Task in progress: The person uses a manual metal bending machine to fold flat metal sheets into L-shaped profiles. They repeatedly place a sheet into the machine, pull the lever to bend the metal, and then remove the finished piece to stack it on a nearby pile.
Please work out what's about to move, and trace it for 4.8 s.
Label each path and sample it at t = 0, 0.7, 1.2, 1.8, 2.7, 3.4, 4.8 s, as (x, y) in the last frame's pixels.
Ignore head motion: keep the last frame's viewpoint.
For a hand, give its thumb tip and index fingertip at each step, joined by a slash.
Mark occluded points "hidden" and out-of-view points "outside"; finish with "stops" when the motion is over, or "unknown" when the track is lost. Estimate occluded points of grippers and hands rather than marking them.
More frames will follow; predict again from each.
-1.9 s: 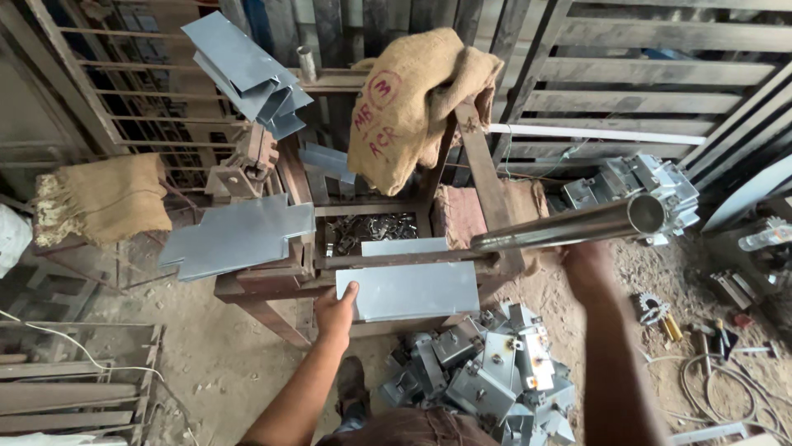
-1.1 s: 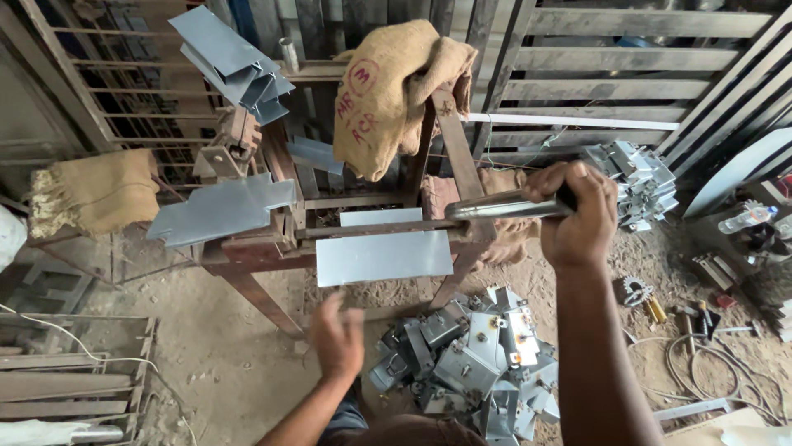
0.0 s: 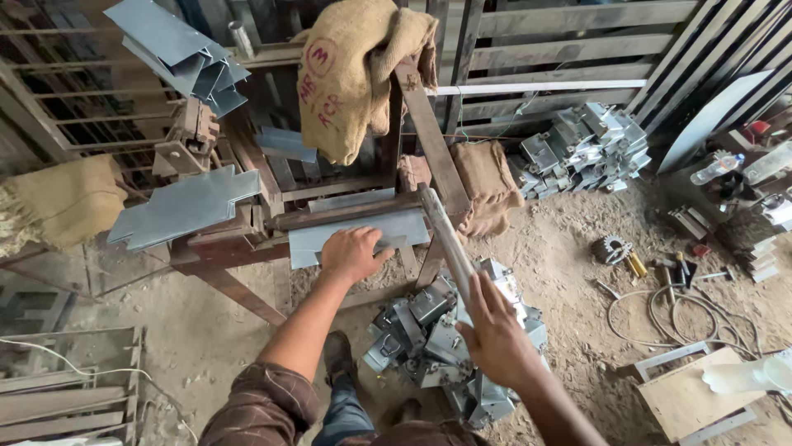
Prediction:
steel pipe lever of the bending machine: (453, 258) (453, 274) (470, 275) (454, 96) (435, 79) stops
folded metal sheet: (358, 229) (361, 231) (356, 226) (352, 193) (352, 197) (369, 212) (370, 232)
left hand: (393, 254)/(378, 240) (397, 246)/(381, 237) (396, 242)/(380, 223) (390, 191)/(374, 165) (387, 197)/(376, 170) (342, 246)/(320, 212) (363, 294)/(364, 302)
right hand: (461, 326)/(474, 279) (454, 348)/(469, 340) (519, 318)/(498, 301) (517, 84)/(469, 71) (406, 208)/(411, 216) (386, 262)/(365, 245) (416, 291)/(417, 287)

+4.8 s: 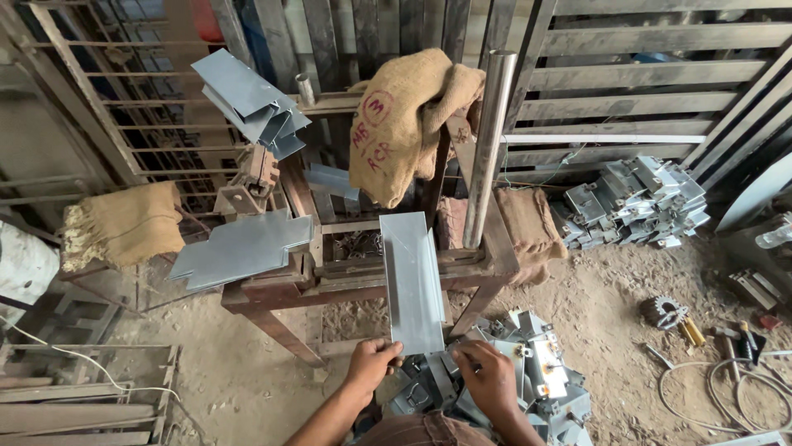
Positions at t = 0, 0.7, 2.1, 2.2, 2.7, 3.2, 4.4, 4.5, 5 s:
folded metal sheet: (412, 282) (422, 294) (402, 299) (403, 300) (410, 306) (405, 293) (404, 251) (402, 249) (400, 243)
left hand: (400, 345)/(401, 353) (414, 363)/(412, 361) (407, 321)/(409, 285) (408, 318)/(409, 284) (408, 324)/(412, 287) (406, 311)/(410, 276) (402, 243)/(401, 224) (402, 239)/(400, 220) (416, 257)/(399, 222)
right hand: (458, 352)/(458, 347) (458, 334)/(447, 327) (473, 317)/(452, 318) (472, 317)/(447, 320) (481, 321)/(456, 314) (467, 304)/(446, 299) (380, 283)/(390, 240) (381, 277)/(390, 234) (513, 101)/(489, 104)

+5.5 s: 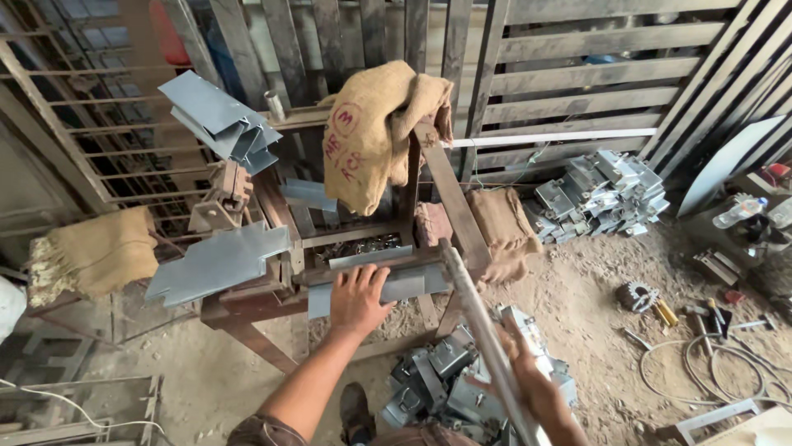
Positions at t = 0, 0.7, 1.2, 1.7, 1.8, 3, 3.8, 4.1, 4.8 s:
steel pipe lever of the bending machine: (488, 341) (490, 333) (498, 308) (453, 160) stops
folded metal sheet: (376, 281) (370, 284) (369, 282) (374, 258) (373, 256) (397, 282) (395, 285) (400, 288) (420, 331)
left hand: (393, 305)/(383, 271) (392, 302)/(381, 295) (408, 299)/(393, 264) (397, 269)/(377, 227) (397, 268)/(378, 229) (372, 347)/(376, 342) (383, 342)/(389, 348) (388, 346)/(393, 354) (420, 386)/(428, 392)
right hand: (521, 351)/(493, 318) (525, 363)/(497, 375) (578, 291)/(525, 286) (473, 235)/(474, 221) (454, 252)/(460, 237) (408, 334)/(388, 311) (494, 440)/(495, 438) outside (495, 395)/(485, 394)

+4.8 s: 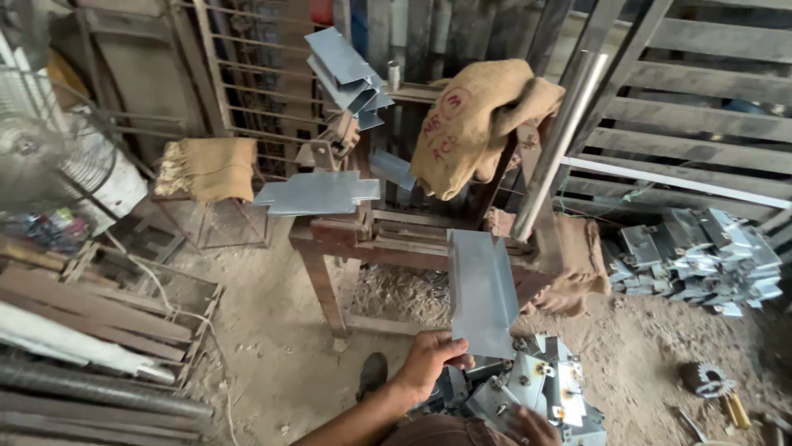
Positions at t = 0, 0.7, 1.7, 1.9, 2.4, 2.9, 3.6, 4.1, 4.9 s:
folded metal sheet: (480, 294) (478, 308) (356, 49) (355, 50) (362, 65) (345, 45) stops
left hand: (464, 342)/(470, 350) (452, 367)/(461, 369) (282, 268)/(296, 270) (283, 249)/(293, 255) (292, 231)/(299, 236) (280, 220)/(290, 217) (288, 217)/(288, 195) (295, 218)/(292, 199) (290, 218)/(292, 202)
right hand: (526, 391)/(515, 390) (524, 340)/(471, 330) (381, 96)/(391, 62) (373, 79)/(380, 54) (383, 83)/(391, 65) (370, 103)/(381, 71) (376, 219)/(391, 203) (382, 212)/(404, 199) (376, 224)/(389, 197)

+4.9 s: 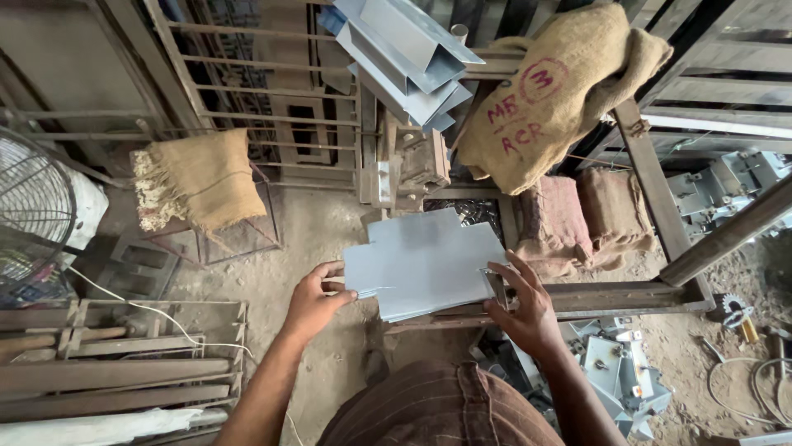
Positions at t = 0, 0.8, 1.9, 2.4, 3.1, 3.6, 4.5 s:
flat notched metal sheet: (424, 263) (424, 263) (424, 263) (424, 263) (422, 264) (421, 259) (617, 374)
left hand: (353, 296)/(344, 266) (357, 289)/(346, 258) (356, 292)/(347, 261) (360, 296)/(345, 250) (355, 301)/(348, 241) (360, 284)/(343, 235) (525, 367)/(529, 349)
right hand: (488, 303)/(496, 261) (488, 294)/(502, 265) (471, 280)/(470, 254) (468, 295)/(464, 278) (467, 300)/(460, 278) (457, 299)/(446, 275) (670, 427)/(657, 416)

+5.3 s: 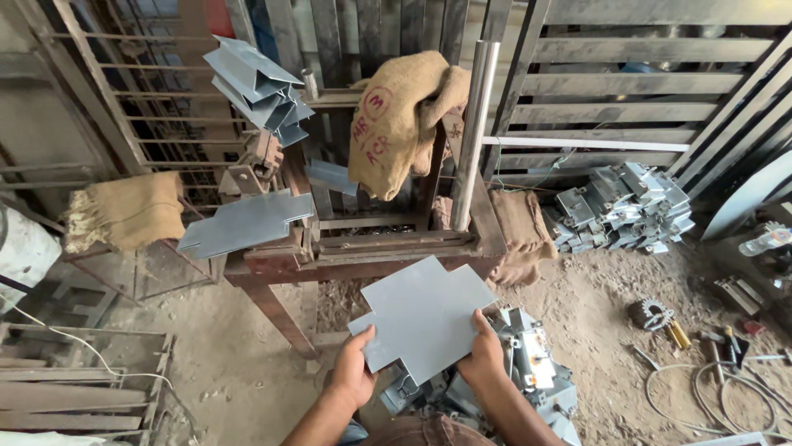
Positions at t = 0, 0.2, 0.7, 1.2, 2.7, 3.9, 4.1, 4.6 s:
flat notched metal sheet: (422, 317) (419, 306) (415, 304) (426, 308) (406, 285) (399, 281) stops
left hand: (371, 326)/(380, 323) (375, 313)/(379, 308) (374, 310)/(375, 307) (380, 311)/(387, 315) (362, 272)/(364, 278) (358, 281)/(359, 278) stops
right hand: (479, 310)/(462, 308) (471, 301)/(459, 298) (466, 297)/(455, 299) (476, 291)/(469, 297) (455, 285)/(443, 294) (445, 266)/(448, 273) stops

